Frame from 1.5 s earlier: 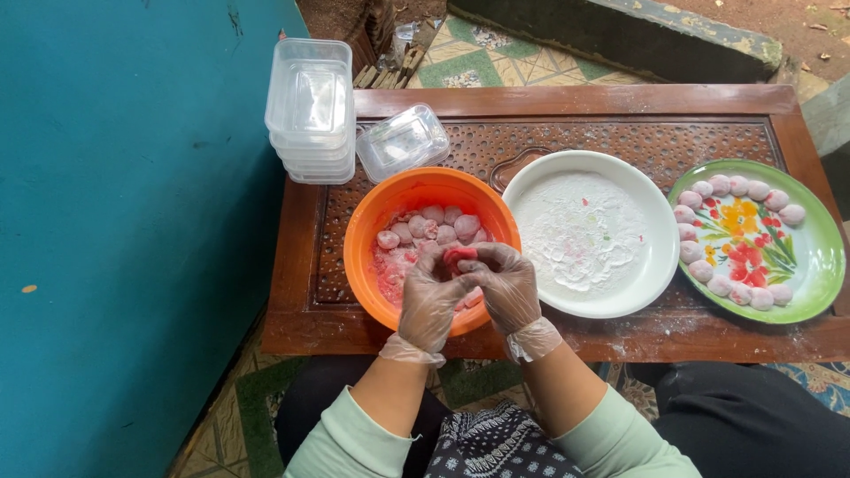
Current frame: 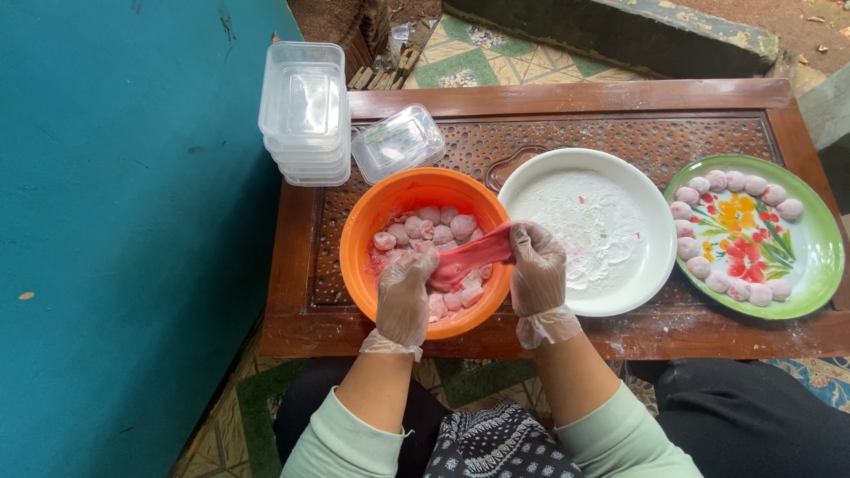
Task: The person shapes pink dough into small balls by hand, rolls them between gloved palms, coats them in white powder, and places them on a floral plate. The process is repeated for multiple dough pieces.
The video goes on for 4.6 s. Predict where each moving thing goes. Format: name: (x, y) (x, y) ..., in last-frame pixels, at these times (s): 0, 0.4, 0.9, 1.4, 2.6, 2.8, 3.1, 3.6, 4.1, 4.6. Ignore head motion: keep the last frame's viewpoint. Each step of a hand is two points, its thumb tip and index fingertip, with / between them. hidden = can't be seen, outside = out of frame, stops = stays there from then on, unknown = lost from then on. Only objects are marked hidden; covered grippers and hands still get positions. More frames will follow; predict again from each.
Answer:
pink dough piece: (469, 256) (462, 249) (440, 245) (454, 259) (457, 262) (459, 262) (450, 263) (466, 253) (448, 246) (460, 253)
left hand: (440, 251)/(435, 266) (461, 257)/(460, 250) (432, 251)/(437, 231) (456, 264)/(455, 247) (430, 255)/(429, 257) (426, 254)/(428, 256) (410, 250)/(411, 255) (470, 265)/(469, 245) (439, 256)/(438, 248) (454, 264)/(444, 232)
right hand: (517, 223)/(505, 234) (462, 255)/(463, 242) (455, 255)/(462, 226) (438, 265)/(442, 239) (490, 237)/(483, 244) (493, 232)/(486, 240) (476, 235)/(481, 233) (446, 261)/(463, 247) (456, 250)/(459, 238) (461, 260)/(467, 232)

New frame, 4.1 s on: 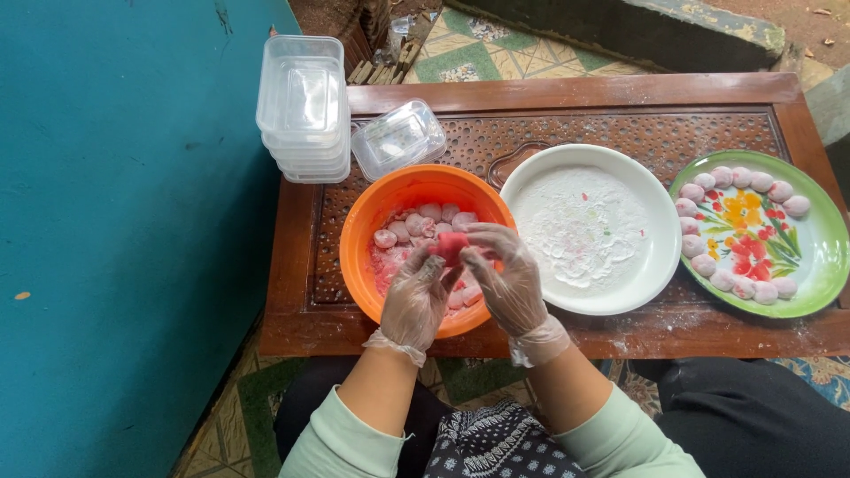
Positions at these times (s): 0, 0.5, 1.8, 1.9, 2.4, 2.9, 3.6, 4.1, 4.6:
pink dough piece: (450, 246) (462, 253) (457, 266) (459, 266) (479, 252) (460, 240) (468, 242) (463, 250) (462, 248)
left hand: (441, 255)/(440, 247) (457, 265)/(446, 231) (435, 249)/(433, 256) (438, 249)/(437, 257) (453, 253)/(448, 261) (463, 251)/(460, 238) (443, 251)/(439, 228) (479, 270)/(465, 242) (472, 257)/(464, 241)
right hand: (458, 250)/(461, 237) (463, 260)/(470, 231) (479, 243)/(472, 244) (487, 239)/(480, 241) (513, 219)/(504, 225) (455, 256)/(453, 242) (461, 243)/(453, 226) (454, 258)/(456, 222) (472, 246)/(473, 231)

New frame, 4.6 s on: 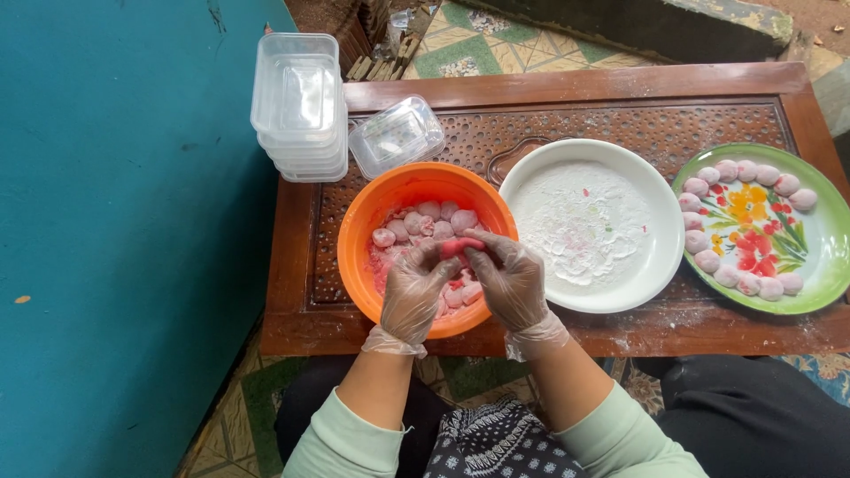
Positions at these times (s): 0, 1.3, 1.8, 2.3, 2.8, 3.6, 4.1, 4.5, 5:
pink dough piece: (460, 247) (451, 245) (450, 274) (462, 268) (454, 275) (462, 289) (467, 280) (468, 271) (467, 261)
left hand: (470, 257)/(462, 241) (464, 255)/(453, 231) (441, 257)/(438, 258) (461, 268)/(457, 258) (453, 254)/(461, 256) (455, 267)/(456, 260) (453, 266)/(440, 260) (465, 268)/(448, 254) (452, 254)/(442, 251)
right hand: (469, 245)/(471, 230) (445, 264)/(448, 260) (439, 296)/(444, 240) (452, 278)/(452, 247) (432, 304)/(438, 239) (421, 300)/(428, 265) (432, 286)/(440, 256) (449, 283)/(443, 246) (445, 271)/(449, 239)

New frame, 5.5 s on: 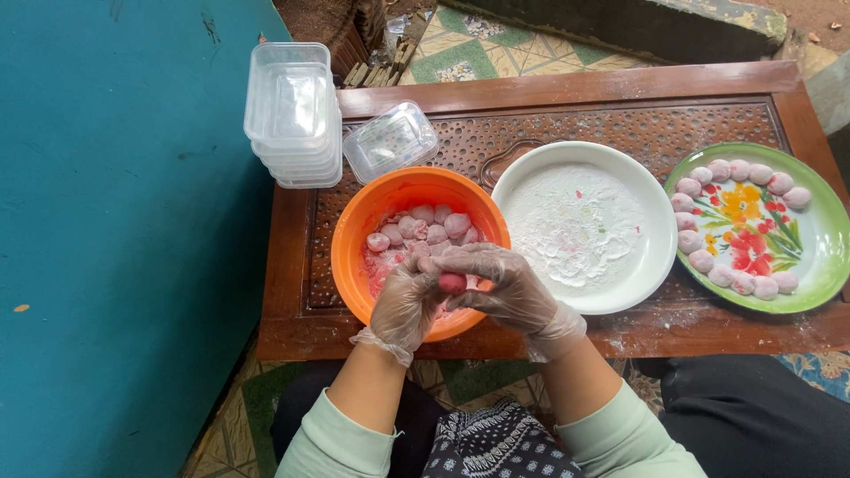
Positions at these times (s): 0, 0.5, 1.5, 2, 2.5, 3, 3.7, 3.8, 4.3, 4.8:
left hand: (443, 264)/(428, 270) (400, 242)/(425, 234) (376, 242)/(424, 204) (320, 356)/(305, 248) (287, 368)/(275, 262) (318, 372)/(304, 272) (320, 324)/(310, 233) (319, 323)/(307, 236) (332, 333)/(313, 259) (373, 227)/(424, 206)
right hand: (440, 306)/(436, 261) (430, 277)/(430, 259) (406, 294)/(410, 205) (314, 333)/(306, 229) (363, 285)/(360, 208) (329, 377)/(308, 270) (379, 282)/(380, 202) (377, 300)/(375, 215) (348, 411)/(305, 299) (412, 251)/(407, 178)

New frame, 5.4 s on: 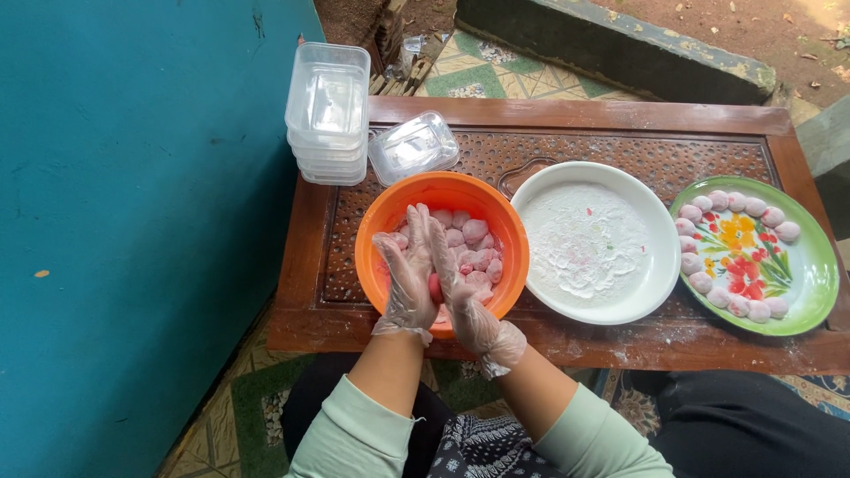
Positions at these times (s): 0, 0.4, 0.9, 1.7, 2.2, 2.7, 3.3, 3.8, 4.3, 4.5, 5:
pink dough piece: (436, 288) (458, 283) (467, 275) hidden hidden hidden (595, 252) (593, 271) (585, 280) (583, 267) (599, 275)
left hand: (382, 242)/(414, 228) (415, 237)/(446, 203) (417, 238)/(473, 209) (427, 301)/(405, 233) (419, 236)/(469, 220) (433, 238)/(460, 205) (452, 233)/(467, 207) stops
right hand: (468, 282)/(435, 214) (529, 285)/(489, 203) (479, 257)/(474, 182) (433, 266)/(428, 201) (458, 280)/(450, 243) (590, 227)/(583, 218) (612, 249)/(592, 239) (596, 276)/(581, 272) (583, 274)/(598, 289) (590, 281)/(583, 269) (594, 269)/(603, 281)

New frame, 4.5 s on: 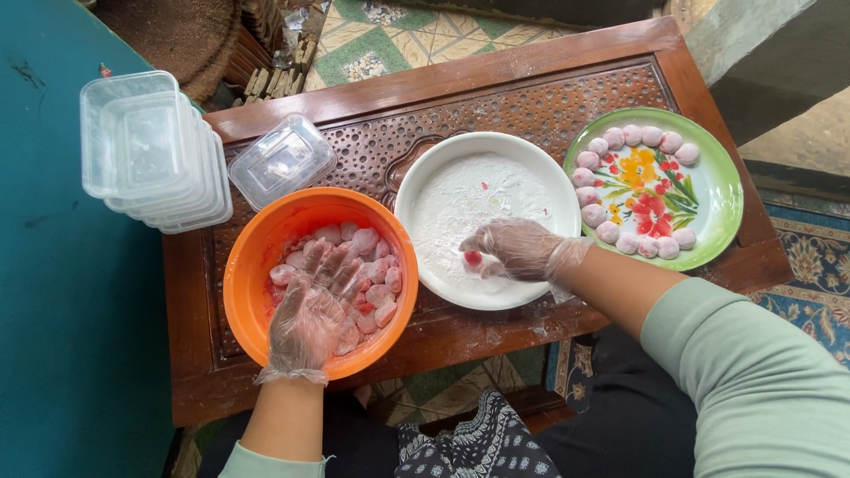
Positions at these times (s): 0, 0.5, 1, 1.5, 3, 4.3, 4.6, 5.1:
pink dough piece: (473, 258) (494, 261) (485, 257) (472, 275) hidden (500, 235) (497, 242) (494, 241)
right hand: (482, 272)/(475, 259) (487, 255)/(500, 265) (477, 246)/(494, 261) (470, 267)/(475, 276) (467, 253)/(483, 259) (490, 248)/(482, 236) (491, 228)/(483, 230) (488, 226)/(480, 230)

